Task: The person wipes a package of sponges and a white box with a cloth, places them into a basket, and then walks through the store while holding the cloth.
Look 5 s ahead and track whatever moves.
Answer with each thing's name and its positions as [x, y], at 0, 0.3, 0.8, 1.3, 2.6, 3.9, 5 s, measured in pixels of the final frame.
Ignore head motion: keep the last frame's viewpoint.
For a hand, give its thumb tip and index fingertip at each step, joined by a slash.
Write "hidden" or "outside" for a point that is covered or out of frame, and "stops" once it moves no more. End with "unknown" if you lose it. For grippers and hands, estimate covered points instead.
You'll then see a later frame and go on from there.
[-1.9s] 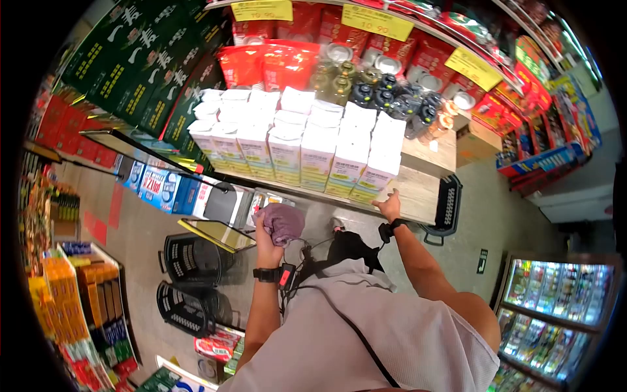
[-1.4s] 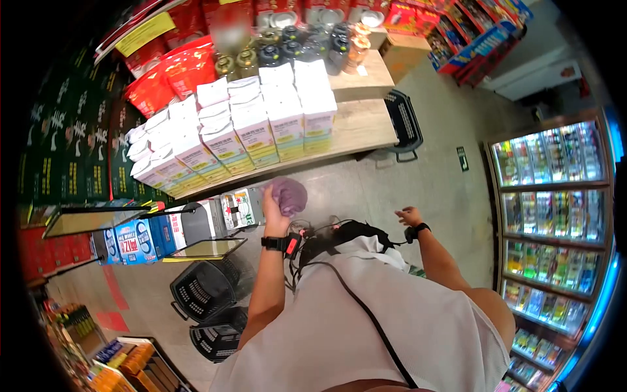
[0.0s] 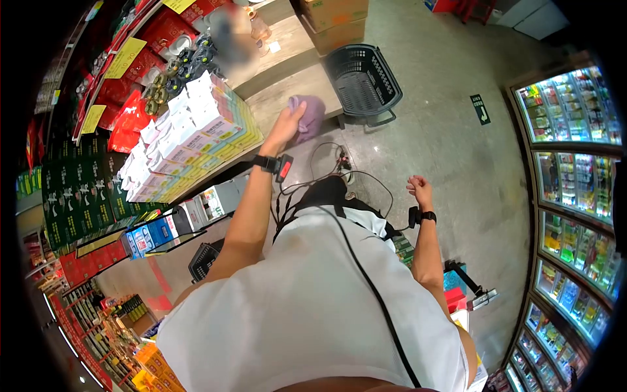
purple cloth: [308, 116] [305, 89] [294, 98] [329, 200] [425, 120] outside outside
left hand: [305, 102]/[309, 106] [294, 72]/[300, 79] [280, 90]/[288, 95] [304, 200]/[315, 197] [413, 108]/[414, 112] outside outside
right hand: [411, 175]/[412, 175] [431, 176]/[433, 178] [435, 129]/[435, 134] [339, 7]/[326, 3] unknown

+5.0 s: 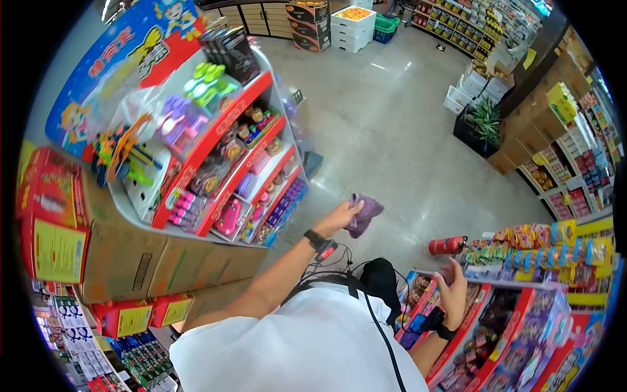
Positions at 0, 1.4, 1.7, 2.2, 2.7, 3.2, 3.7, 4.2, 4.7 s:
purple cloth: [363, 214] [334, 26] [303, 14] [269, 19] [245, 15] [216, 21] [194, 19] [180, 25] [169, 28]
left hand: [362, 200]/[367, 205] [323, 22]/[327, 25] [294, 12]/[298, 15] [261, 18]/[265, 20] [238, 15]/[241, 17] [211, 21]/[213, 23] [191, 19]/[194, 20] [175, 26]/[177, 27] [165, 29]/[167, 30]
right hand: [436, 273]/[449, 258] [377, 26]/[376, 24] [346, 2]/outside outside outside outside [223, 4]/[224, 4] [199, 5]/[199, 4] [187, 10]/[189, 10]

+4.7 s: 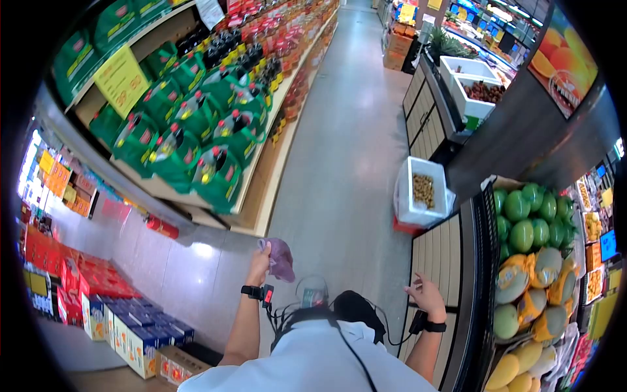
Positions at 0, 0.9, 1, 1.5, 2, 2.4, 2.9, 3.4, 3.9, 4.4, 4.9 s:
purple cloth: [279, 259] [318, 100] [322, 91] [338, 50] [338, 31] [340, 25] [347, 18] [343, 14] [348, 5] stops
left hand: [268, 241]/[274, 245] [313, 91]/[313, 96] [315, 83]/[316, 88] [334, 46]/[335, 49] [334, 27]/[336, 30] [336, 21]/[338, 23] [342, 14]/[343, 17] [340, 11]/[341, 13] [347, 4]/[348, 5] stops
right hand: [406, 288]/[417, 273] [391, 84]/[394, 80] [385, 89]/[387, 86] [385, 59]/[389, 58] [379, 28]/[381, 27] [375, 24]/[377, 25] [375, 22]/[378, 23] [369, 12]/[371, 13] [368, 10]/[371, 11] [365, 2]/[367, 2] [363, 1]/[364, 2]

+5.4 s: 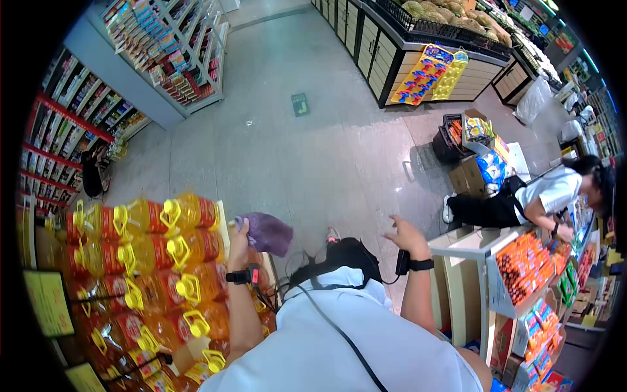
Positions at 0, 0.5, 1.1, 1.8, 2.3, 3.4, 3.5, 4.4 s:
purple cloth: [266, 232] [254, 119] [250, 41] [232, 17] outside outside outside outside
left hand: [245, 218]/[253, 219] [240, 109]/[246, 114] [241, 36]/[244, 41] [226, 14]/[228, 17] outside outside outside outside
right hand: [384, 233]/[393, 215] [341, 105]/[347, 96] [342, 100]/[341, 104] [302, 22]/[305, 23] [286, 15]/[284, 17] outside outside outside

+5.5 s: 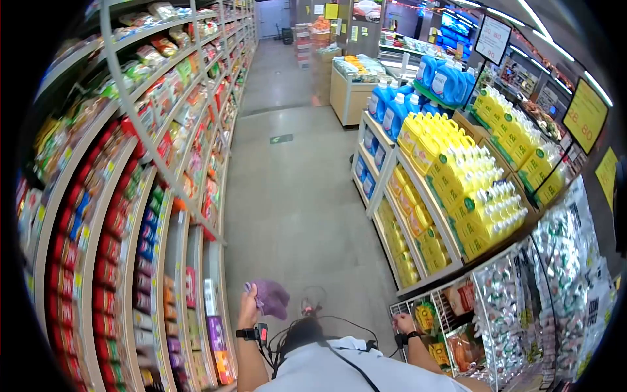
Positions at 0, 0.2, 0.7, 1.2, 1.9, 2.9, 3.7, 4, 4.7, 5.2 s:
purple cloth: [269, 297] [264, 232] [281, 151] [291, 101] [352, 74] [419, 70] [441, 71] [446, 72] [452, 77] [469, 81]
left hand: [252, 281]/[259, 287] [253, 212]/[260, 218] [269, 137]/[272, 142] [285, 94]/[288, 98] [350, 69]/[351, 73] [420, 69]/[420, 71] [441, 69]/[442, 72] [446, 70]/[447, 73] [453, 75]/[453, 77] [469, 78]/[470, 81]
right hand: [392, 315]/[393, 320] [387, 312]/[386, 318] [365, 230]/[367, 235] [360, 146]/[361, 150] [355, 150]/[353, 154] [412, 115]/[409, 115] [450, 103]/[450, 104] [453, 103]/[452, 105] [462, 107]/[461, 108] [476, 112]/[475, 113]

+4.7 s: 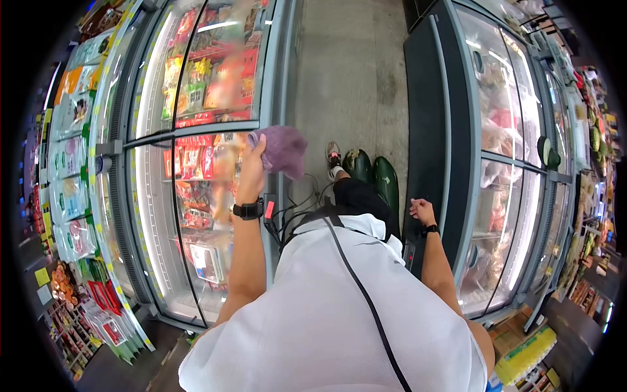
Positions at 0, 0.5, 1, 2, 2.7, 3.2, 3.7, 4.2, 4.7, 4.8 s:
purple cloth: [281, 150] [316, 29] outside outside hidden hidden hidden hidden hidden hidden
left hand: [261, 133]/[270, 130] [300, 12]/[307, 18] outside outside unknown
right hand: [412, 197]/[412, 202] [418, 113]/[418, 119] [411, 34]/[412, 38] outside outside outside outside outside unknown

